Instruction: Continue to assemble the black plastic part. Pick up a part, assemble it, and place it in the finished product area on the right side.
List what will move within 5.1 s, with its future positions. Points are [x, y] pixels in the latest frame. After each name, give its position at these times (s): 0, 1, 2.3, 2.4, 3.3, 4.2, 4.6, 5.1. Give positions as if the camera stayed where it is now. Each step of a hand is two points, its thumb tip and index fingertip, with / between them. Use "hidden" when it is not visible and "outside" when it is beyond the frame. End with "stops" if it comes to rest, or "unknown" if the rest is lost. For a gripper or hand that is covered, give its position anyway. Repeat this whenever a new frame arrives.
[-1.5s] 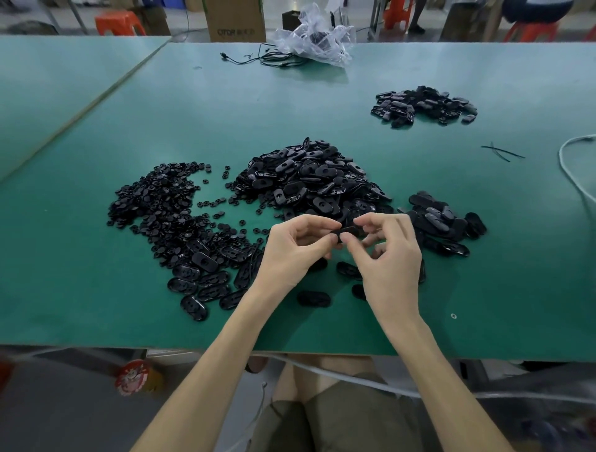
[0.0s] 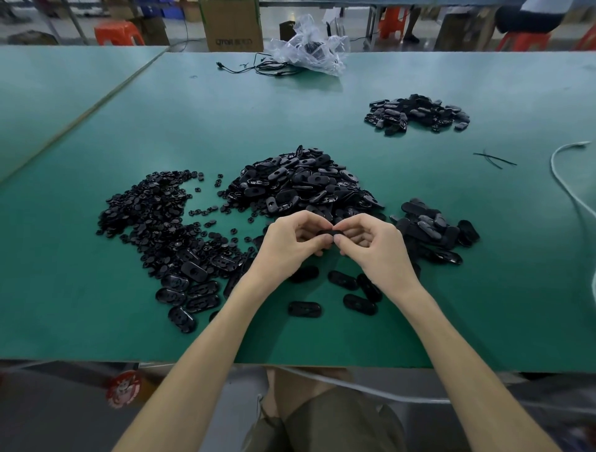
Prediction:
left hand: [329, 238]/[328, 230] [320, 242]/[327, 231] [315, 227]/[328, 225] [322, 231]/[327, 226] [326, 240]/[327, 232] [290, 220]/[276, 198] [287, 221]/[277, 202] [285, 222]/[279, 204]
right hand: [336, 239]/[335, 231] [335, 243]/[330, 236] [343, 232]/[341, 224] [343, 232]/[340, 224] [343, 238]/[339, 229] [401, 221]/[425, 199] [406, 223]/[427, 194] [399, 219]/[404, 198]

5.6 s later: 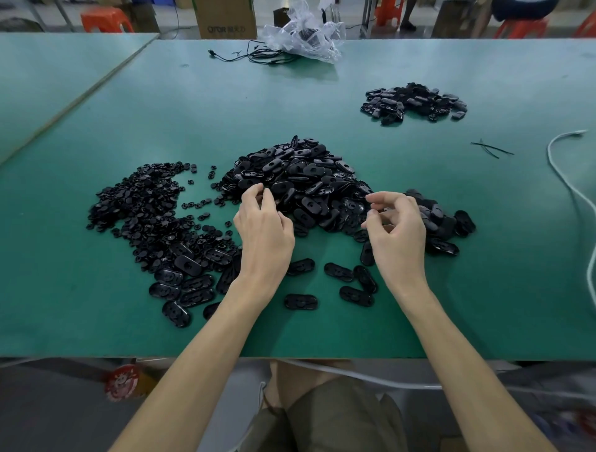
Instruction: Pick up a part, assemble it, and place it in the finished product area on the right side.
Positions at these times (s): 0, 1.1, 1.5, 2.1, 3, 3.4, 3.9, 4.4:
tiny black plastic insert: hidden hidden hidden [292, 206] [313, 209] [321, 215] hidden hidden
left hand: [277, 214]/[267, 193] [231, 213]/[231, 206] [225, 216]/[222, 220] [288, 210]/[288, 206] [304, 211]/[315, 208] [314, 219]/[315, 214] [323, 224]/[330, 219] [323, 220]/[320, 216]
right hand: [373, 212]/[368, 199] [346, 223]/[342, 215] [345, 224]/[342, 213] [347, 223]/[343, 212] [342, 226]/[338, 211] [341, 226]/[339, 209] [339, 236]/[328, 201] [346, 219]/[350, 212]

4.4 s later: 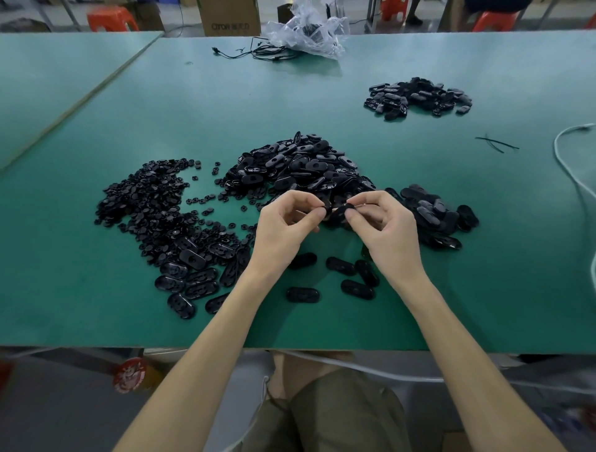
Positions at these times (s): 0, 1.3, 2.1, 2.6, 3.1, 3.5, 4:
right hand: [347, 212]/[351, 204] [339, 223]/[341, 211] [334, 226]/[345, 219] [336, 220]/[343, 215] stops

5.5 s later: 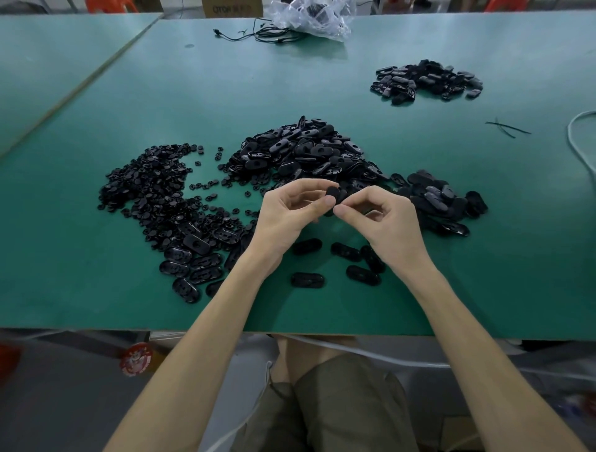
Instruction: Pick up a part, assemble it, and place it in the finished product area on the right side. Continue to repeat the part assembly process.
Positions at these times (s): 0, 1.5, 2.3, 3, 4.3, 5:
black oval plastic shell: [337, 195] [337, 204] [339, 205] [370, 186] hidden hidden
left hand: [331, 201]/[331, 188] [327, 211]/[337, 198] [329, 212]/[336, 196] [324, 201]/[329, 186] [301, 198]/[315, 185] [256, 209]/[260, 179]
right hand: [336, 207]/[341, 209] [341, 204]/[344, 197] [346, 205]/[344, 197] [374, 190]/[368, 177] [349, 210]/[359, 187] [378, 185]/[368, 189]

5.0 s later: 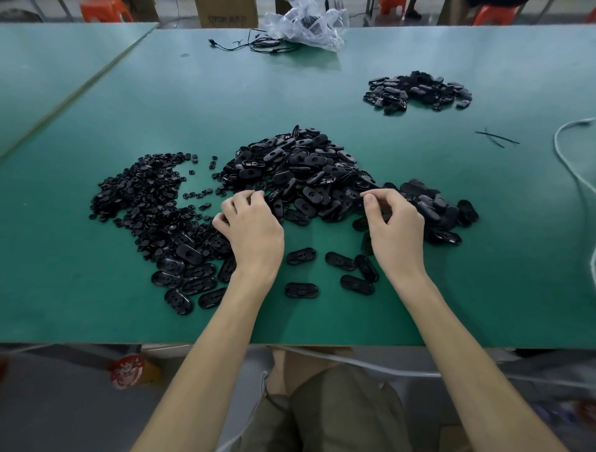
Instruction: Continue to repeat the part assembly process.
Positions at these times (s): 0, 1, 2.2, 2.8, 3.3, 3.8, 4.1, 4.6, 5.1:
black oval plastic shell: hidden [344, 211] [329, 207] [328, 211] [327, 206] [330, 207] [334, 210] stops
left hand: [250, 218]/[254, 189] [302, 201]/[306, 192] [323, 212]/[315, 203] [323, 214]/[312, 203] [323, 208]/[322, 208] [322, 209]/[320, 214] [332, 216]/[333, 221] [328, 222]/[335, 216] [326, 220]/[333, 218]
right hand: [371, 195]/[362, 198] [361, 202]/[354, 198] [339, 215]/[338, 202] [336, 219]/[334, 208] [336, 216]/[338, 204] [338, 211]/[340, 204] stops

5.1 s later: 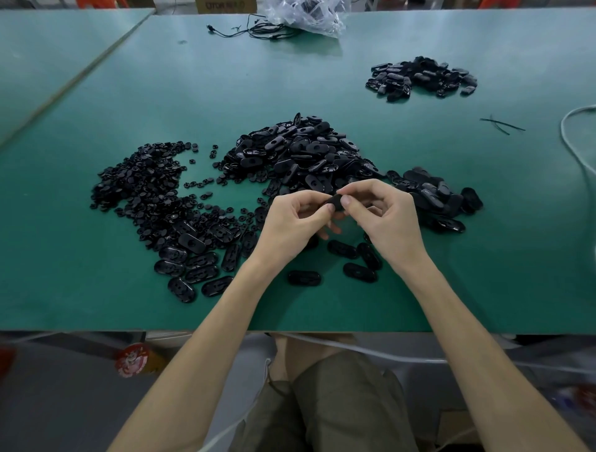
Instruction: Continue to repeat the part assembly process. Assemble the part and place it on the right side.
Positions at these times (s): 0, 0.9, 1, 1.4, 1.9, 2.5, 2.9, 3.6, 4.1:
left hand: [328, 209]/[335, 207] [325, 210]/[332, 209] [328, 207]/[335, 204] [325, 208]/[332, 206] [325, 202]/[318, 199] [316, 199]/[320, 189] [307, 199]/[316, 191] [264, 228]/[275, 186] [272, 203]/[279, 179]
right hand: [345, 200]/[340, 194] [341, 205]/[339, 198] [341, 203]/[341, 195] [340, 205]/[340, 193] [346, 203]/[333, 196] [406, 189]/[431, 162] [407, 193]/[429, 166] [340, 211]/[337, 199] [343, 210]/[343, 207]

